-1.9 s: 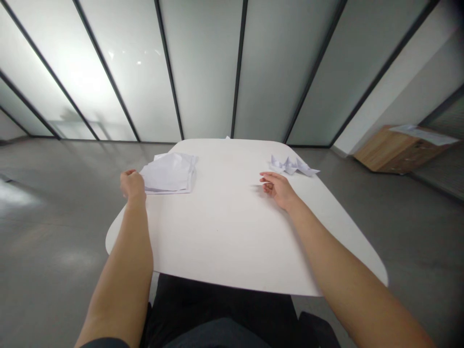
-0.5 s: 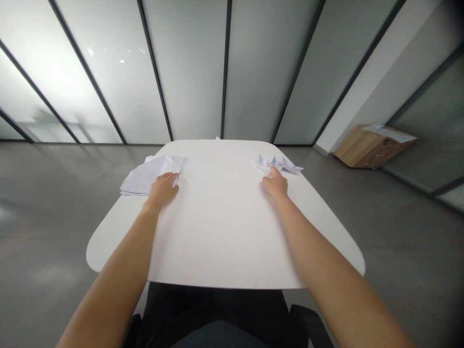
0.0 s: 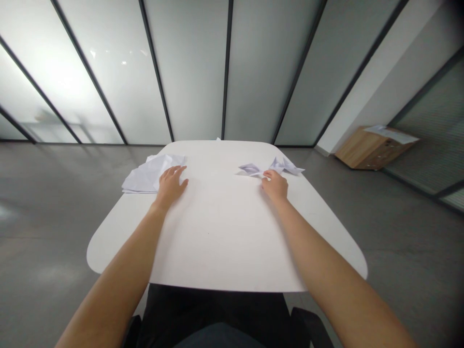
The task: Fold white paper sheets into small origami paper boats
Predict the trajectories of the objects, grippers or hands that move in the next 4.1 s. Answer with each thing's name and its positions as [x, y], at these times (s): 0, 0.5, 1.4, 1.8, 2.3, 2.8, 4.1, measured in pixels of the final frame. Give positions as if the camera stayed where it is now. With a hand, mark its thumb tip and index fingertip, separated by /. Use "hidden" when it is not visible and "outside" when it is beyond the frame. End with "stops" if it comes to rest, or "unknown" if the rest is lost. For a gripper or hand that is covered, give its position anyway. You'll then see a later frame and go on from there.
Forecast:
white origami paper boat: [251, 170] [223, 190] [219, 194] [218, 196] [218, 197] [222, 186] [223, 185]
left hand: [186, 181]/[186, 167] [216, 190]/[218, 185] [217, 196]/[213, 182] [212, 193]/[212, 193] [213, 195]/[214, 196] [219, 186]/[216, 181] [220, 188]/[226, 178]
right hand: [266, 179]/[263, 173] [236, 188]/[230, 188] [222, 195]/[220, 194] [225, 195]/[221, 196] [226, 197]/[220, 196] [225, 184]/[224, 186] [225, 185]/[222, 186]

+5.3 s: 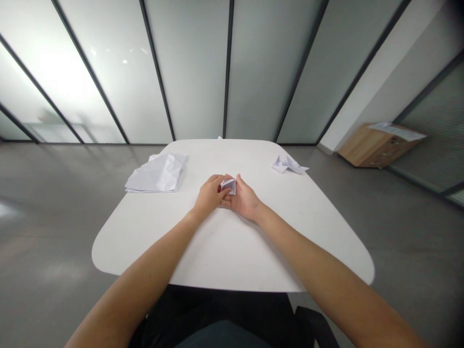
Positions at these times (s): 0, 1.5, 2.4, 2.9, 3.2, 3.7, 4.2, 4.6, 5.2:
white origami paper boat: [229, 186] [227, 184] [230, 179] [219, 180] [230, 184] [230, 182] [237, 181] [237, 185] [232, 185]
left hand: [228, 189]/[232, 179] [225, 190]/[222, 181] [225, 182]/[224, 173] [219, 181]/[222, 181] [215, 187]/[225, 174] [227, 189]/[225, 173] [226, 184]/[229, 180] [230, 191]/[232, 185] [229, 193]/[226, 170]
right hand: [236, 174]/[222, 181] [232, 189]/[229, 176] [234, 180]/[234, 175] [226, 184]/[222, 186] [240, 173]/[228, 182] [239, 174]/[230, 180] [244, 175]/[237, 176] [246, 174]/[241, 176] [237, 175]/[234, 176]

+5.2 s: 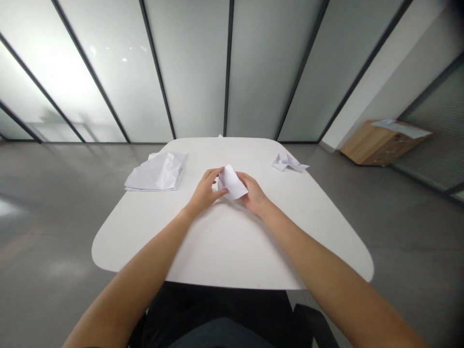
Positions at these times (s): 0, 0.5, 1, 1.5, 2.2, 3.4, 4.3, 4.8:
white origami paper boat: [231, 183] [228, 188] [229, 188] [221, 170] [232, 180] [226, 178] [233, 188] [225, 183]
left hand: [228, 192]/[225, 168] [225, 187]/[223, 173] [224, 185]/[220, 175] [215, 175]/[204, 161] [227, 188]/[225, 172] [214, 184]/[220, 171] [228, 182]/[230, 185] [224, 179]/[221, 183]
right hand: [236, 173]/[233, 174] [234, 175]/[233, 172] [236, 180]/[234, 169] [230, 184]/[229, 182] [235, 181]/[234, 174] [238, 176]/[241, 176] [232, 173]/[237, 174] [232, 178]/[235, 171]

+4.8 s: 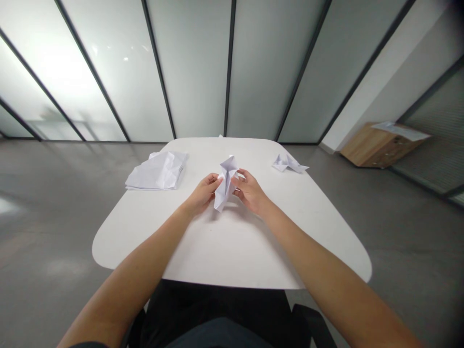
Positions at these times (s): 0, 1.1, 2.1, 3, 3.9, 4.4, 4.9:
white origami paper boat: [225, 183] [225, 192] [227, 178] [231, 184] [185, 174] [161, 168] [155, 170]
left hand: [224, 179]/[221, 182] [230, 185]/[224, 189] [205, 171]/[209, 167] [203, 181]/[206, 169] unknown
right hand: [233, 178]/[235, 171] [231, 179]/[230, 177] [245, 169]/[249, 168] [260, 168]/[261, 171] [265, 171]/[263, 172] [280, 174]/[280, 171] [281, 174]/[288, 164]

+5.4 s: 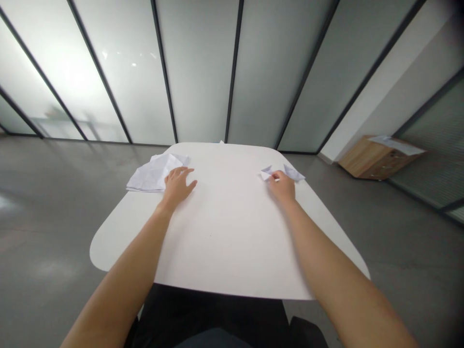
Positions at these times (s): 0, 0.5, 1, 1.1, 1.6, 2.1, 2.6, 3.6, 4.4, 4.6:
white origami paper boat: [268, 175] [223, 193] [223, 196] [222, 197] [220, 195] [223, 188] [226, 182] [224, 186] [227, 183] [229, 183]
left hand: [195, 181]/[193, 170] [209, 194]/[212, 178] [216, 196]/[219, 195] [217, 197]/[220, 196] [217, 197]/[219, 190] [220, 184]/[215, 184] [223, 186]/[221, 174] [220, 190]/[224, 182] [219, 180]/[221, 183] [220, 184]/[220, 184]
right hand: [270, 178]/[269, 177] [234, 194]/[231, 194] [228, 196]/[224, 189] [227, 196]/[223, 190] [225, 196]/[223, 196] [227, 187]/[226, 185] [229, 183]/[230, 180] [225, 185]/[224, 179] [230, 186]/[229, 175] [231, 186]/[229, 175]

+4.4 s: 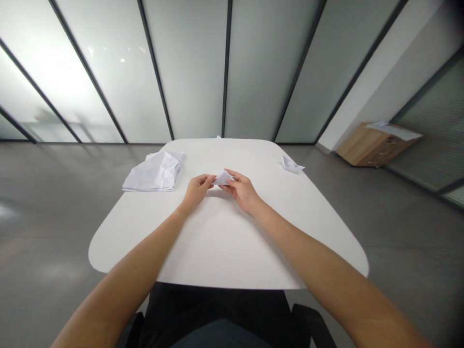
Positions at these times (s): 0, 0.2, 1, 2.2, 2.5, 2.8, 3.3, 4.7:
left hand: [215, 176]/[218, 179] [217, 180]/[216, 180] [216, 183]/[218, 181] [214, 181]/[214, 177] [213, 176]/[214, 171] [217, 182]/[214, 171] [216, 184]/[216, 176] [218, 188]/[221, 176]
right hand: [226, 181]/[225, 170] [228, 181]/[226, 170] [232, 177]/[227, 169] [225, 179]/[225, 181] [227, 178]/[229, 181] [227, 176]/[230, 177] [221, 183]/[222, 184] [229, 181]/[223, 176]

